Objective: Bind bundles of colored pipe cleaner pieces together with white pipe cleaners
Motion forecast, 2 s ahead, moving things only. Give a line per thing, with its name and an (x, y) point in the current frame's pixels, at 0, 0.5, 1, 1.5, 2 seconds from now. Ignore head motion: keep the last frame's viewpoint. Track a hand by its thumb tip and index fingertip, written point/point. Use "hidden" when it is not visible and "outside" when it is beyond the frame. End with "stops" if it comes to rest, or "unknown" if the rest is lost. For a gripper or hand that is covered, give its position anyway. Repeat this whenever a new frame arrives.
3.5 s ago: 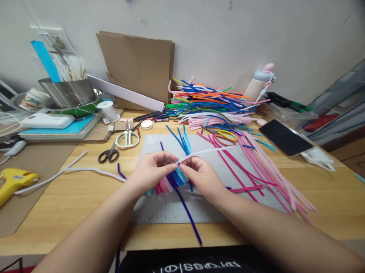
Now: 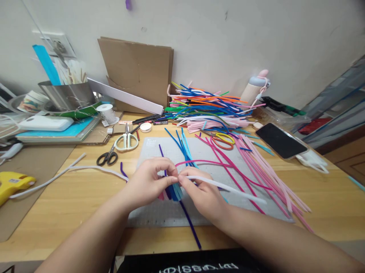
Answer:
bundle of colored pipe cleaner pieces: (171, 193) (172, 186) (171, 185) (169, 187) (167, 189)
white pipe cleaner: (220, 186) (214, 176) (219, 193) (219, 201) (214, 177)
magenta pipe cleaner: (210, 162) (212, 153) (159, 137) (156, 125) (158, 137)
left hand: (178, 176)/(176, 182) (175, 174)/(176, 179) (176, 172)/(170, 171) (177, 175)/(166, 166) (179, 170)/(173, 173)
right hand: (180, 177)/(177, 185) (178, 172)/(178, 178) (179, 175)/(173, 178) (178, 179)/(174, 182) (176, 174)/(176, 177)

